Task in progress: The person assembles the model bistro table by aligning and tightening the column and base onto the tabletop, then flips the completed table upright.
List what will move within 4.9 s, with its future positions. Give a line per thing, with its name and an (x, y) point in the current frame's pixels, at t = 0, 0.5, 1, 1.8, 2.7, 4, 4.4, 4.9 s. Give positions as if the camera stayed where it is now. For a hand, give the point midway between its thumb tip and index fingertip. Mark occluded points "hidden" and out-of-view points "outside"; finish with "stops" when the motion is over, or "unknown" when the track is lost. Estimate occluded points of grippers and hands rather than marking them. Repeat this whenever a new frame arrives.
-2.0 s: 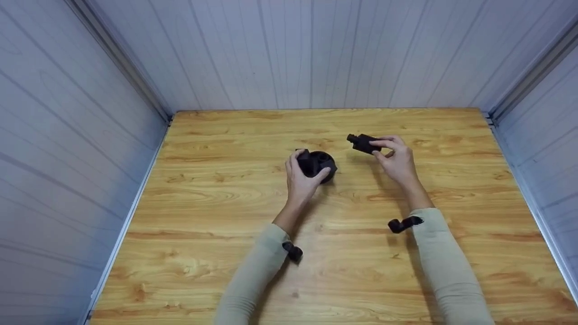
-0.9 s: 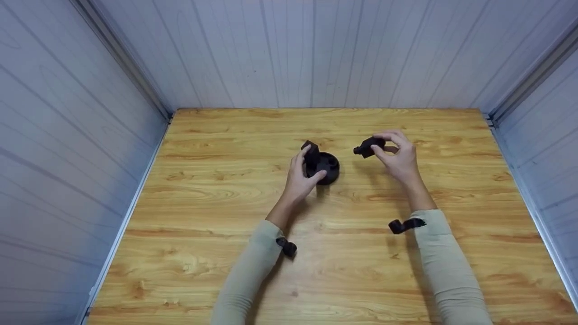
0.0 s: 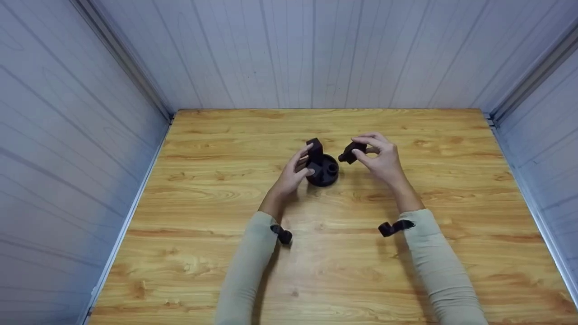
black model table leg with threaded tip: (353, 152) (345, 158) (337, 159) (333, 158) (336, 162) (333, 165) stops
right hand: (350, 144) (339, 150) (334, 152) (332, 151) (332, 157) (330, 160) (333, 157) (327, 160)

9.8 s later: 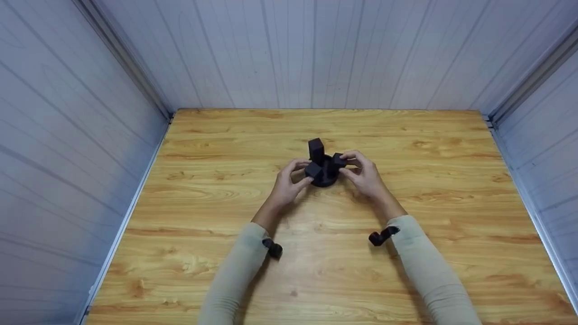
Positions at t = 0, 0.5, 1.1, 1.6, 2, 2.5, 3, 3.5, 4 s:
round black model tabletop with attached legs: (323, 171) (324, 170) (323, 168) (323, 168) (323, 166) (324, 165) (324, 158) stops
black model table leg with threaded tip: (337, 162) (336, 158) (336, 154) (337, 151) (336, 150) (335, 145) (339, 142) hidden hidden
left hand: (309, 168) (306, 161) (307, 162) (308, 164) (308, 162) (306, 164) (306, 153) (310, 156) (311, 156)
right hand: (337, 162) (337, 150) (337, 154) (334, 168) (333, 167) (335, 160) (336, 150) (335, 152) (333, 156)

